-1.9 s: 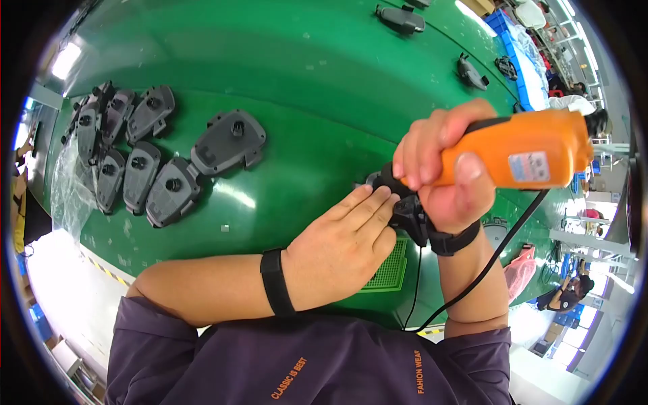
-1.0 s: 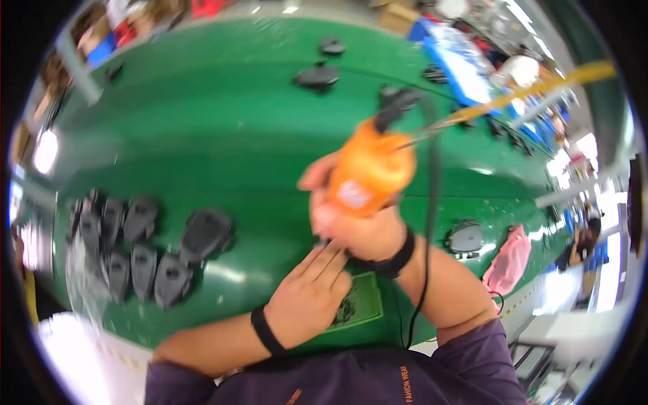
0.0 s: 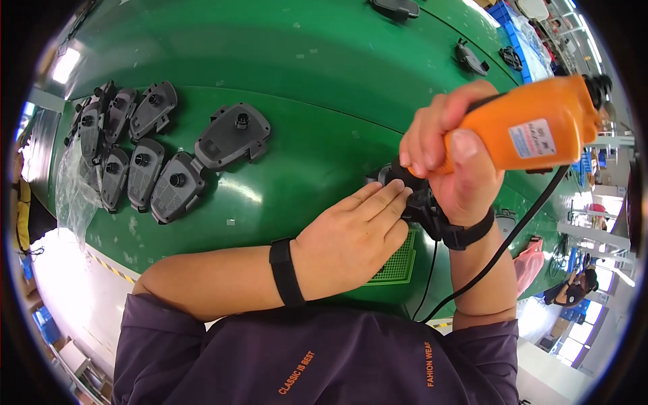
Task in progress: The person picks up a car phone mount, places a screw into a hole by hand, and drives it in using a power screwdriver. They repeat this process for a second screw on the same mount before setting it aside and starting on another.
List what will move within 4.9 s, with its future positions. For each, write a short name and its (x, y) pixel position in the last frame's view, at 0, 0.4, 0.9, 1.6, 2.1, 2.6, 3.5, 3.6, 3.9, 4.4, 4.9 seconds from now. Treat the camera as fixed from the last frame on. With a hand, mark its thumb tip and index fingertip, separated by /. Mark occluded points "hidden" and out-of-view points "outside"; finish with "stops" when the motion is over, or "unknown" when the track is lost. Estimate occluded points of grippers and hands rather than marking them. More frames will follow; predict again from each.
orange power screwdriver: (511, 130) (565, 248) (526, 303) (518, 290) (512, 296) (521, 293) (513, 303) (507, 304) (517, 345) (506, 382) (506, 382)
dark gray car phone mount: (397, 187) (409, 190) (411, 191) (205, 196) (118, 233) stops
dark gray car phone mount: (395, 7) (395, 7) (395, 7) (395, 7) (395, 7) (395, 7) (392, 6) (387, 6) outside (437, 196) (412, 186)
left hand: (386, 242)/(390, 226) (381, 243)/(385, 229) (376, 232)/(389, 181) (218, 248)/(166, 189) (122, 248)/(93, 221) (351, 20)/outside (377, 27)/(374, 1) (378, 21)/outside (380, 0)/outside (417, 174)/(416, 171) (397, 166)/(391, 151)
right hand: (468, 138)/(454, 116) (583, 279)/(585, 206) (510, 345)/(528, 285) (501, 318)/(516, 259) (494, 321)/(505, 264) (508, 317)/(520, 268) (502, 324)/(515, 276) (500, 325)/(514, 278) (531, 339)/(523, 316) (452, 191)/(439, 190) (426, 182)/(416, 185)

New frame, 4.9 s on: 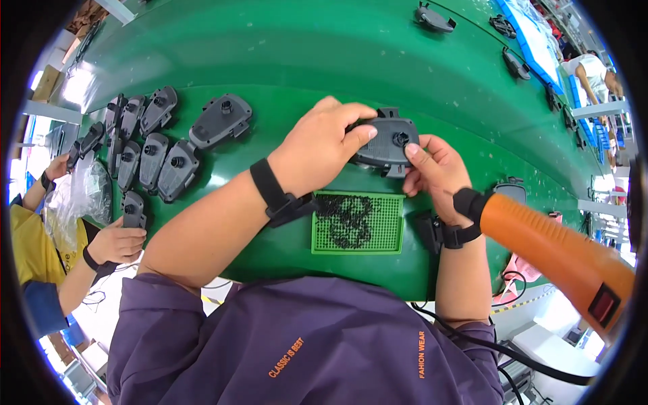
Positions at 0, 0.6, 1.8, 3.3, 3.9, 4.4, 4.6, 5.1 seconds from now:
orange power screwdriver: (552, 258) (540, 310) (543, 229) (521, 86) (513, 96) (550, 182) (512, 267) (493, 246)
left hand: (370, 127)/(366, 116) (328, 218)/(324, 218) (372, 204)/(379, 195) (356, 173)/(386, 142) (361, 166)/(389, 137) (362, 166)/(387, 141) (369, 162)/(384, 141) (368, 164)/(386, 135)
right hand: (409, 143)/(402, 150) (499, 403)/(588, 306) (561, 294)/(574, 167) (487, 61)/(473, 42) (484, 74)/(471, 64) (596, 194)/(588, 97) (503, 300)/(502, 219) (459, 261)/(460, 202)

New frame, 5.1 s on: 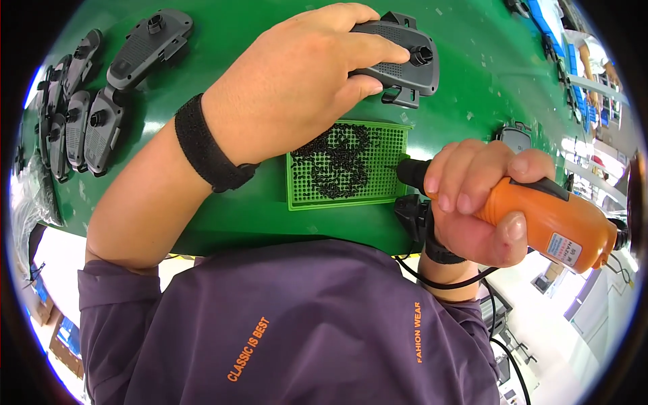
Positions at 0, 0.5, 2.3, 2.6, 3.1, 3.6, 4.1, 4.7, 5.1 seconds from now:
orange power screwdriver: (521, 211) (524, 223) (553, 247) (588, 230) (597, 86) (592, 79) (575, 91) (534, 218) (515, 203)
left hand: (375, 84)/(403, 46) (380, 85)/(404, 49) (365, 85)/(394, 38) (361, 79)/(401, 25) (360, 94)/(394, 45) (365, 90)/(388, 51) (367, 90)/(388, 58) (364, 85)/(392, 36) (364, 88)/(388, 40)
right hand: (515, 245)/(528, 166) (501, 257)/(516, 177) (551, 288)/(575, 204) (597, 278)/(623, 187) unknown

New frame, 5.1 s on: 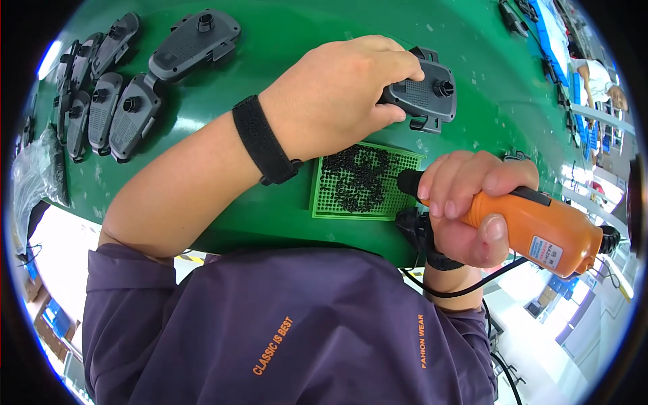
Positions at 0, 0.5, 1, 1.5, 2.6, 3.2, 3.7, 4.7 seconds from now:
orange power screwdriver: (511, 218) (578, 220) (593, 173) (603, 197) hidden (608, 233) (587, 172) (583, 163)
dark gray car phone mount: (419, 90) (423, 87) (427, 88) (437, 87) (437, 87) (437, 87) (430, 90) hidden
left hand: (391, 113)/(417, 74) (386, 115)/(411, 76) (389, 119)/(416, 75) (413, 142)/(428, 123) (411, 145)/(422, 131) (418, 155)/(427, 139) (392, 134)/(396, 126) unknown
right hand: (491, 235)/(498, 171) (590, 264)/(608, 196) (612, 202)/(614, 134) unknown

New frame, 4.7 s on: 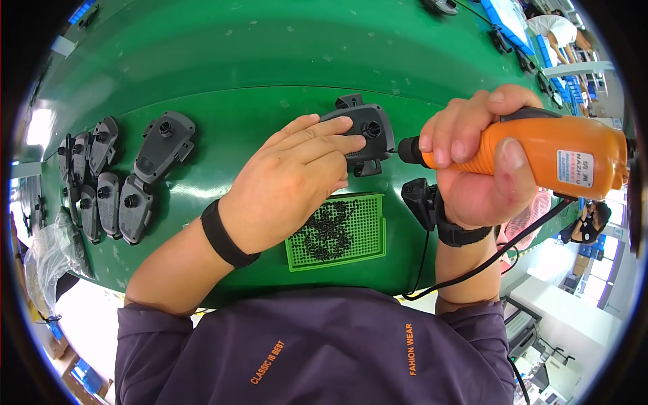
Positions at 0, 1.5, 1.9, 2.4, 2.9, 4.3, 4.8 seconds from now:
orange power screwdriver: (521, 153) (541, 193) (525, 169) (515, 188) (525, 193) (526, 150) (510, 73)
right hand: (526, 154)/(494, 88) (556, 229)/(549, 146) (525, 172)/(498, 107) (499, 196)/(488, 140) (522, 213)/(512, 143) (596, 265)/(565, 40) (569, 86)/outside

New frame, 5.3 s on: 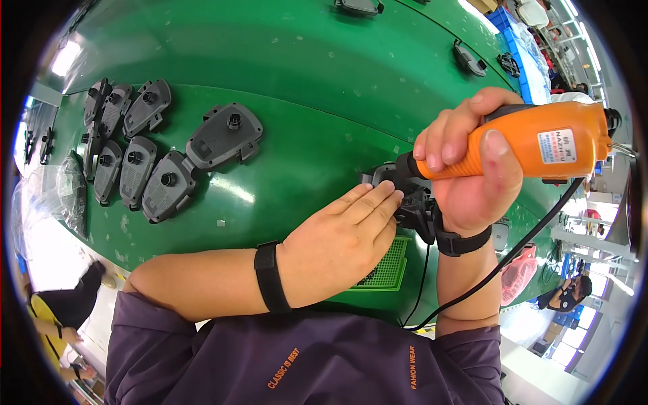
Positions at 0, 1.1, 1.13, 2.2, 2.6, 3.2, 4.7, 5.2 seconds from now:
orange power screwdriver: (516, 145) (565, 313) (565, 316) (562, 296) (553, 322) (506, 375) (536, 331) (524, 329)
dark gray car phone mount: (393, 189) (408, 194) (409, 191) hidden hidden hidden hidden hidden
dark gray car phone mount: (358, 6) (358, 6) (358, 6) (358, 6) outside (416, 215) (402, 194) (402, 194)
left hand: (373, 242)/(386, 217) (375, 208)/(410, 166) (376, 205)/(409, 164) (258, 6)/outside (336, 2)/outside (435, 184)/(456, 150) (323, 284)/(340, 217) (323, 276)/(340, 214)
right hand: (499, 137)/(473, 99) (566, 339)/(591, 289) (565, 337)/(590, 288) (559, 321)/(579, 267) (557, 335)/(572, 298) (455, 203)/(446, 156) (536, 370)/(583, 291) (519, 353)/(553, 275)

